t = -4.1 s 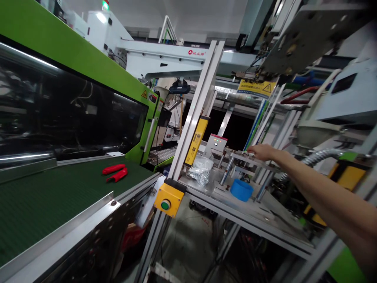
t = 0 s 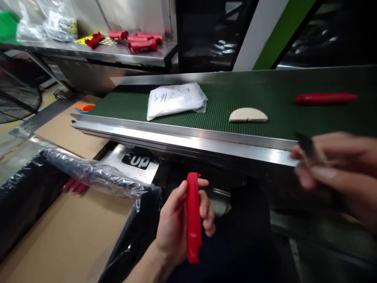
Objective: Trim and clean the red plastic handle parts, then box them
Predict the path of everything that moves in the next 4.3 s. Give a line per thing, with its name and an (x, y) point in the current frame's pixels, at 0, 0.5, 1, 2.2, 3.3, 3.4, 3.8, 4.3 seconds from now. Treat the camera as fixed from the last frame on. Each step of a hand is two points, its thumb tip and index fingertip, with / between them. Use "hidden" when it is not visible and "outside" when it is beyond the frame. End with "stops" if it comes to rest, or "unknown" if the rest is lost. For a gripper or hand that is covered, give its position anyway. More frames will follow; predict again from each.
red plastic handle part: (193, 218) (195, 204) (211, 197) (229, 202) (229, 250) (222, 248) (216, 250) (216, 253)
slim trimming knife: (289, 149) (240, 236) (264, 235) (286, 218) (263, 201) (250, 199) (236, 205) (233, 211)
left hand: (185, 181)/(208, 183) (184, 176)/(197, 178) (188, 185)/(198, 186) (203, 205)/(206, 200) (225, 216)/(221, 206) (221, 214)/(221, 208) (211, 206)/(226, 215) (209, 208)/(224, 220)

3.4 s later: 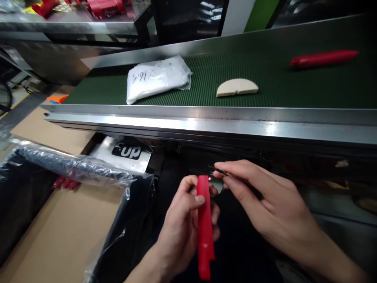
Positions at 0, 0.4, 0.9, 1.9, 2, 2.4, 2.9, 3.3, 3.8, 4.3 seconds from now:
red plastic handle part: (204, 226) (197, 230) (197, 232) (199, 233) (196, 230) (191, 218) (181, 200) (191, 237) (196, 237) (195, 245)
slim trimming knife: (229, 174) (215, 182) (213, 188) (213, 190) (211, 195) (227, 219) (238, 239) (238, 190) (242, 194) (222, 204)
left hand: (205, 194)/(205, 188) (193, 187)/(210, 194) (191, 189)/(207, 199) (194, 188)/(209, 198) (192, 186)/(207, 193) (188, 177)/(201, 183) (178, 161)/(191, 169) (217, 213)/(203, 204) (220, 216)/(206, 210) (216, 223)/(216, 221)
right hand: (229, 182)/(216, 168) (232, 196)/(213, 180) (233, 200)/(214, 185) (237, 204)/(215, 189) (236, 208)/(213, 194) (230, 233)/(206, 221) (244, 245)/(218, 236) (241, 206)/(218, 192) (242, 206)/(222, 191) (244, 214)/(221, 204)

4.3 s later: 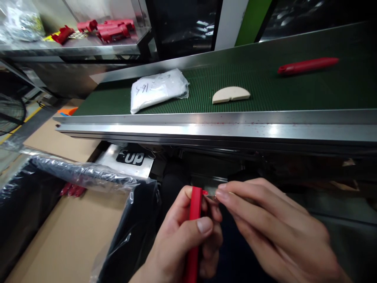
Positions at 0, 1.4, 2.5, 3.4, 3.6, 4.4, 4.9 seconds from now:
red plastic handle part: (193, 234) (197, 246) (211, 260) (205, 80) (200, 89) (194, 99) (194, 99)
red plastic handle part: (308, 65) (308, 65) (308, 65) (308, 65) (298, 61) (199, 210) (191, 231)
slim trimming knife: (218, 199) (241, 195) (300, 168) (368, 62) (349, 80) (254, 166) (203, 185)
left hand: (212, 215)/(212, 214) (202, 205)/(231, 232) (211, 218)/(226, 239) (208, 87)/(204, 84) (205, 93)/(201, 84) (211, 186)/(213, 185) (184, 195)/(202, 198)
right hand: (239, 208)/(216, 198) (244, 210)/(222, 202) (294, 191)/(306, 170) (325, 62)/(319, 60) (311, 57)/(319, 50) (234, 171)/(225, 150) (222, 199)/(201, 187)

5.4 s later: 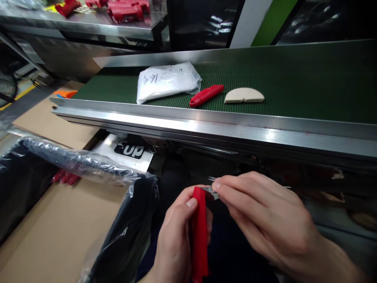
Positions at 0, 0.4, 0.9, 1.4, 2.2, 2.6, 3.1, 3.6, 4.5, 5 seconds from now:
red plastic handle part: (199, 234) (198, 232) (192, 209) (195, 224) (201, 241) (196, 245) (200, 247) (196, 265) (190, 274) (189, 206)
slim trimming knife: (217, 190) (214, 207) (214, 239) (231, 193) (241, 196) (234, 187) (223, 206) (236, 201) (262, 199) (228, 213)
left hand: (195, 195)/(210, 193) (191, 191)/(206, 183) (188, 171)/(201, 164) (210, 192)/(204, 190) (221, 213)/(212, 214) (216, 225)/(217, 228) (216, 224)/(221, 230) (200, 213)/(224, 238) (196, 217)/(223, 256) (184, 175)/(196, 170)
right hand: (234, 203)/(215, 189) (233, 220)/(210, 209) (229, 249)/(211, 242) (244, 212)/(233, 199) (240, 209)/(223, 197) (255, 203)/(242, 188) (248, 223)/(228, 217) (257, 218)/(241, 210) (254, 223)/(234, 223) (249, 231)/(233, 221)

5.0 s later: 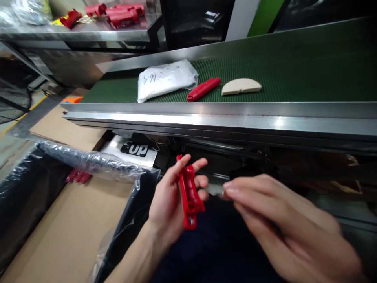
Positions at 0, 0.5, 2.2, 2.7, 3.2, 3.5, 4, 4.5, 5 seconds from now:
red plastic handle part: (189, 192) (184, 180) (169, 171) (167, 169) (166, 167) (164, 166) (174, 179) (180, 177) (181, 165)
slim trimming knife: (224, 194) (216, 214) (311, 86) stops
small clear plastic bag: hidden hidden hidden (186, 80) (174, 85) (167, 145) (184, 158) (199, 161) (199, 162)
left hand: (183, 164)/(195, 159) (174, 147)/(191, 144) (183, 158)/(181, 170) unknown
right hand: (244, 209)/(227, 197) (223, 232)/(200, 218) (185, 82)/(186, 83) (176, 77)/(181, 77) (157, 67)/(164, 76) (160, 132)/(162, 135) (189, 171)/(187, 172) (208, 159)/(201, 159) (209, 159)/(208, 161)

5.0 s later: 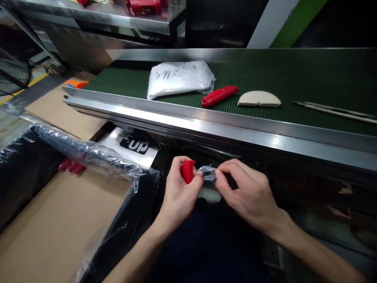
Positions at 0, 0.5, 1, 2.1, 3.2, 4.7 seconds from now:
red plastic handle part: (188, 175) (207, 175) (210, 174) (247, 171) (215, 182) hidden
small clear plastic bag: (207, 174) (215, 188) (213, 190) (209, 177) (198, 178) hidden
left hand: (202, 172)/(194, 165) (200, 189)/(197, 163) (191, 186)/(189, 169) (195, 171)/(190, 173) (198, 193)/(203, 192) unknown
right hand: (220, 173)/(218, 176) (225, 166)/(216, 170) (240, 162)/(232, 167) (276, 204)/(276, 192) (236, 206)/(234, 196) unknown

